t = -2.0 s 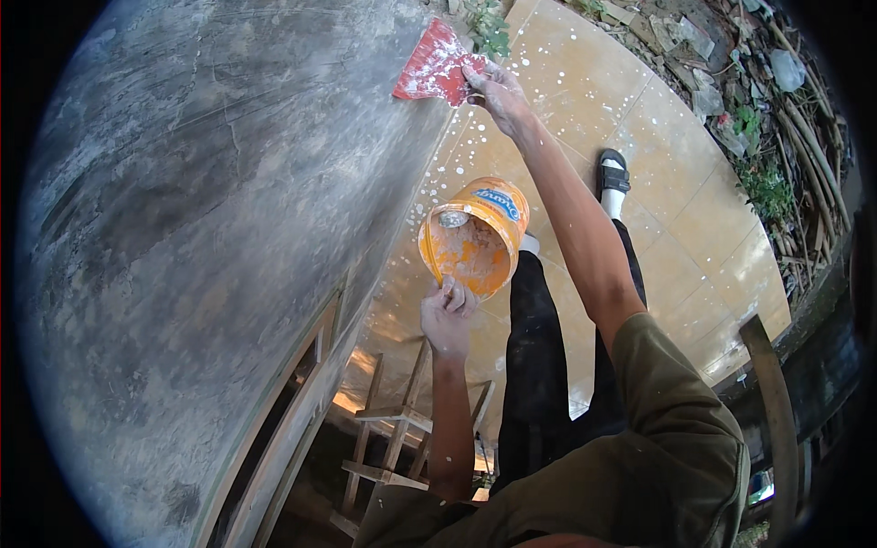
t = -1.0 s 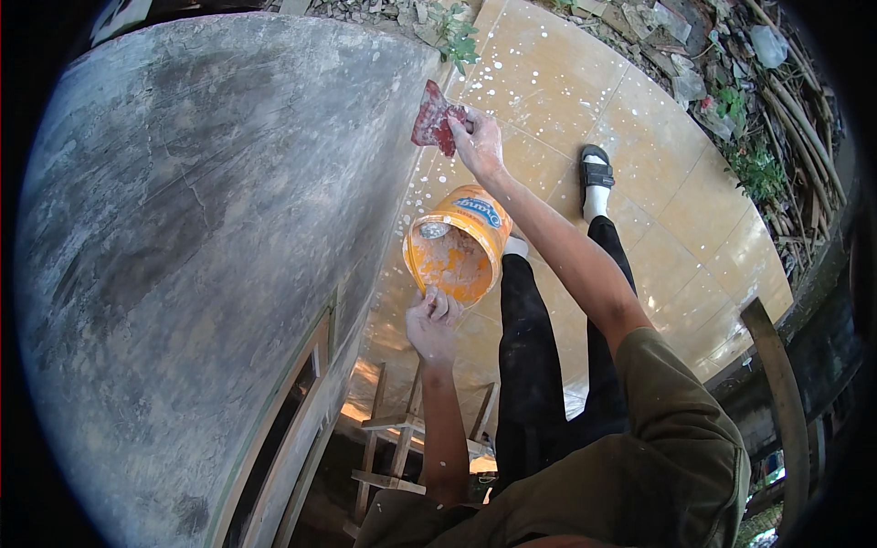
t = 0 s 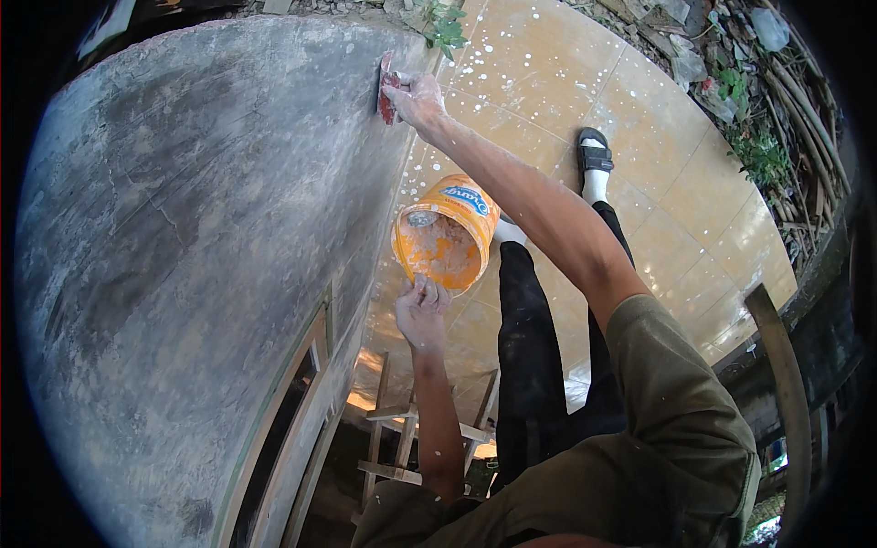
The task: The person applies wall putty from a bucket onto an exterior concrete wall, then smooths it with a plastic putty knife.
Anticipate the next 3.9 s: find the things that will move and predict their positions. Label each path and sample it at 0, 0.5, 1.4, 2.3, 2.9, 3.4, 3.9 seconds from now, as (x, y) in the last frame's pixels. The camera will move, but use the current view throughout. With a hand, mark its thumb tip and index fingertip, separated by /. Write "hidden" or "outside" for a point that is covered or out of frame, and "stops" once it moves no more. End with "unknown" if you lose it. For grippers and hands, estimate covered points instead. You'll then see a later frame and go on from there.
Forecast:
red plastic putty knife: (388, 90) (386, 95) (363, 61) (333, 73) (265, 111) (419, 90) (327, 188)
orange putty bucket: (445, 237) (445, 240) (431, 241) (433, 250) (436, 256) (434, 255) (442, 260)
left hand: (413, 289)/(418, 291) (411, 295)/(417, 296) (404, 296)/(410, 297) (406, 303)/(411, 303) (410, 302)/(415, 305) (407, 307)/(413, 309) (418, 303)/(424, 305)
right hand: (382, 94)/(378, 98) (408, 94)/(404, 96) (404, 60)/(396, 69) (336, 73)/(332, 80) (312, 96)/(310, 94) (426, 85)/(428, 87) (356, 181)/(349, 179)

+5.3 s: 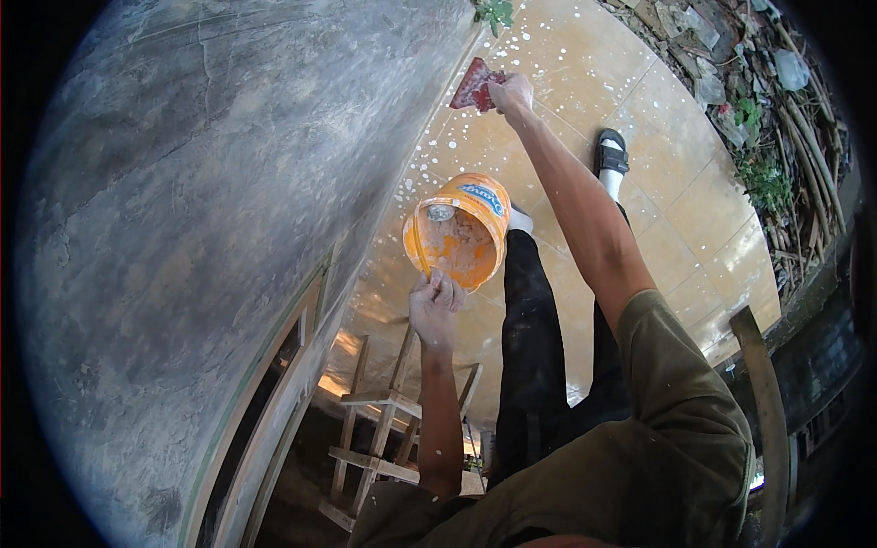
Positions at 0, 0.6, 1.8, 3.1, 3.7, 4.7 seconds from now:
red plastic putty knife: (474, 86) (427, 60) (501, 129) (508, 240) (506, 239) (474, 271)
orange putty bucket: (458, 234) (453, 230) (461, 237) (468, 258) (465, 257) (431, 296)
left hand: (430, 283)/(436, 287) (426, 282)/(431, 288) (446, 265)/(456, 276) (501, 287)/(513, 274) (523, 289)/(534, 288) (474, 323)/(500, 324)
right hand: (485, 81)/(488, 84) (430, 63)/(426, 67) (545, 127)/(540, 129) (523, 255)/(524, 249) (526, 245)/(530, 241) (502, 275)/(504, 279)

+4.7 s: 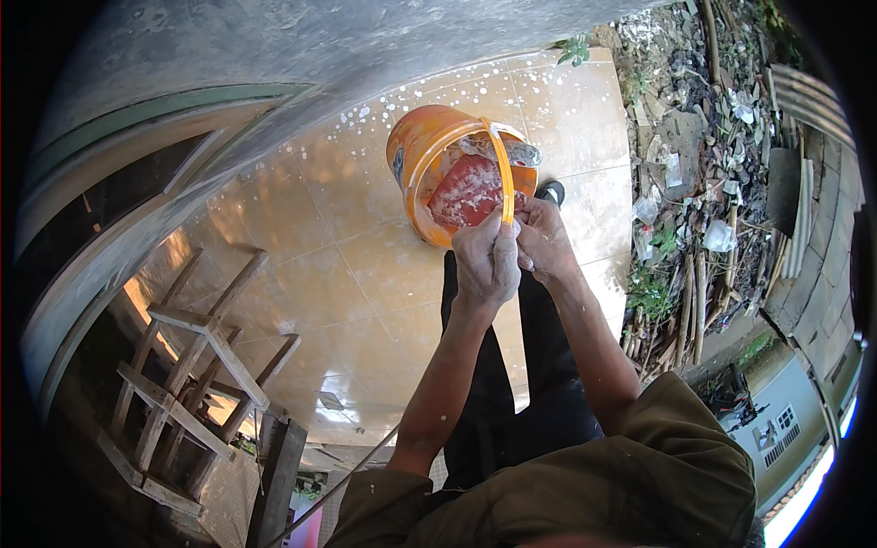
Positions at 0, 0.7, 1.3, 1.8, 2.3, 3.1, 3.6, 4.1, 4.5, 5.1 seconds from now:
red plastic putty knife: (469, 193) (456, 196) (494, 195) (510, 188) (533, 205) (526, 84) (498, 59) (519, 44) (551, 40) (474, 38)
orange putty bucket: (459, 174) (445, 175) (470, 175) (481, 163) (487, 162) (438, 193) (423, 200) (414, 206) (415, 206) (423, 195)
left hand: (506, 221)/(510, 243) (483, 229)/(487, 255) (470, 210)/(478, 236) (480, 186)/(487, 207) (474, 178)/(490, 199) (408, 208)/(416, 223) (393, 220)/(403, 237) (393, 224)/(396, 250) (386, 227)/(388, 249) (392, 216)/(397, 234)
right hand: (500, 210)/(492, 217) (488, 218)/(477, 216) (503, 213)/(498, 218) (520, 194)/(512, 196) (556, 206)/(549, 205) (556, 105)/(542, 104) (530, 74)/(512, 70) (552, 64)/(533, 59) (581, 58)/(563, 53) (498, 38)/(479, 39)

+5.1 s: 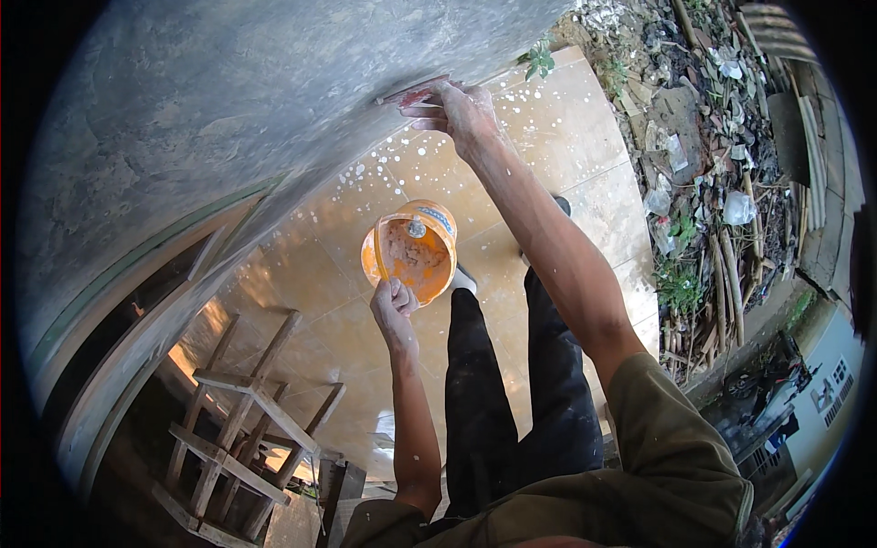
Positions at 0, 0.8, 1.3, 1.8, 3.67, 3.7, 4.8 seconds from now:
red plastic putty knife: (415, 93) (401, 92) (434, 118) (407, 102) (425, 117) (427, 112) (453, 98)
orange putty bucket: (410, 253) (394, 267) (387, 268) (384, 274) stops
left hand: (385, 279)/(393, 294) (378, 290)/(385, 306) (370, 291)/(376, 312) (362, 300)/(372, 314) stops
right hand: (437, 87)/(421, 92) (419, 77)/(407, 79) (454, 116)/(448, 120) (425, 96)/(415, 97) (428, 118)/(424, 117) (430, 113)/(427, 112) (457, 98)/(453, 96)

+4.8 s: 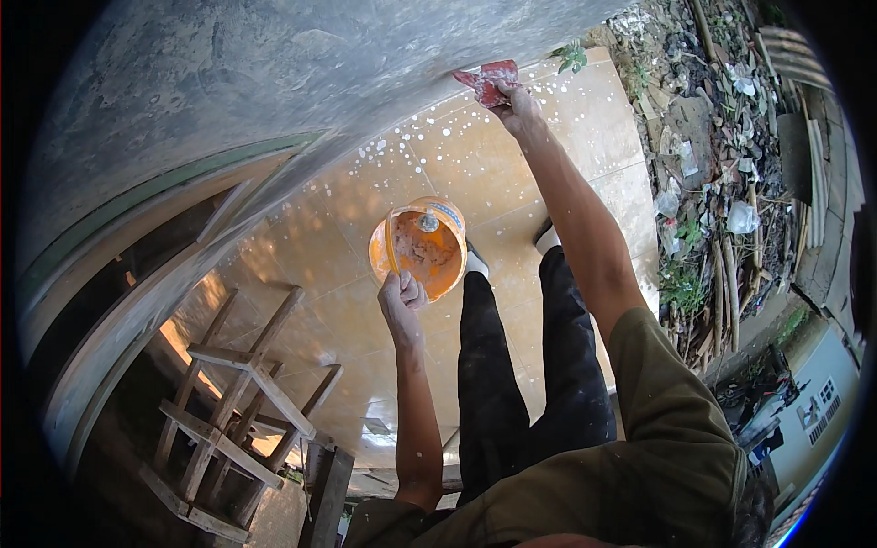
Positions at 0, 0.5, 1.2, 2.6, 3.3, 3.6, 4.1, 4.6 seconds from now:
red plastic putty knife: (489, 81) (458, 81) (426, 95) (428, 100) (499, 55) (489, 81) (497, 53) (480, 70)
orange putty bucket: (418, 249) (419, 249) (392, 270) (381, 267) (414, 247) (442, 234) (427, 238) (427, 229)
left hand: (391, 271)/(401, 288) (393, 270)/(403, 287) (374, 287)/(386, 302) (361, 287)/(371, 302) (383, 271)/(391, 289) (410, 255)/(417, 274) (401, 259)/(408, 277) (389, 257)/(399, 272)
right hand: (494, 81)/(489, 79) (480, 89)/(472, 84) (432, 84)/(427, 82) (441, 98)/(436, 94) (514, 70)/(503, 62) (500, 82)/(496, 81) (514, 41)/(506, 40) (491, 77)/(487, 74)

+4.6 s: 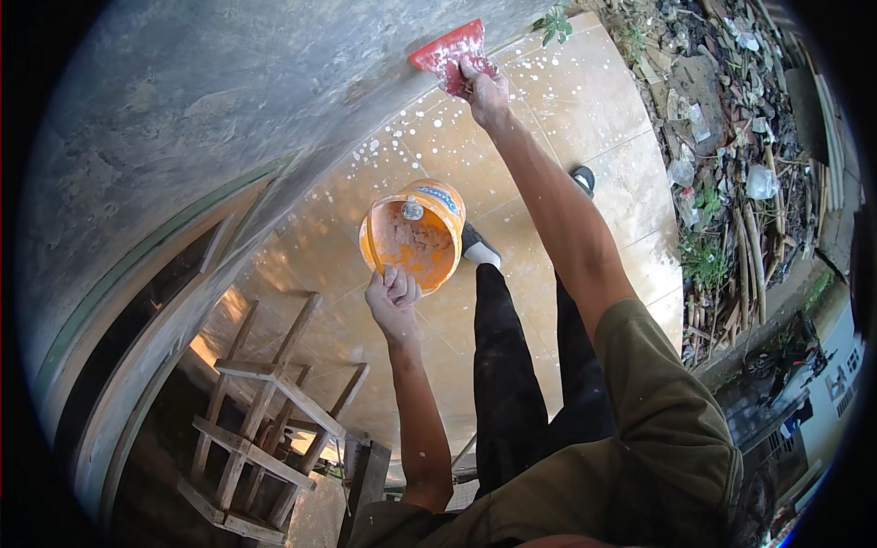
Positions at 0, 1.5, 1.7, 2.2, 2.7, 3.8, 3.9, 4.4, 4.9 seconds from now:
red plastic putty knife: (452, 56) (484, 55) (478, 51) (496, 27) (491, 64) (512, 37) (525, 48) (526, 20) outside
orange putty bucket: (412, 237) (443, 213) (435, 213) (422, 221) (427, 227) (476, 197) (488, 187) (521, 170) (563, 182)
left hand: (377, 270)/(389, 284) (406, 241)/(415, 256) (398, 240)/(407, 256) (385, 250)/(397, 267) (391, 256)/(401, 272) (432, 233)/(439, 247) (441, 220)/(449, 236) (476, 196)/(486, 213) (502, 215)/(521, 242)
right hand: (465, 63)/(461, 60) (490, 56)/(492, 56) (481, 41)/(484, 41) (516, 29)/(508, 23) (497, 63)/(499, 62) (519, 36)/(519, 37) (528, 49)/(531, 52) (528, 14)/(527, 12) outside

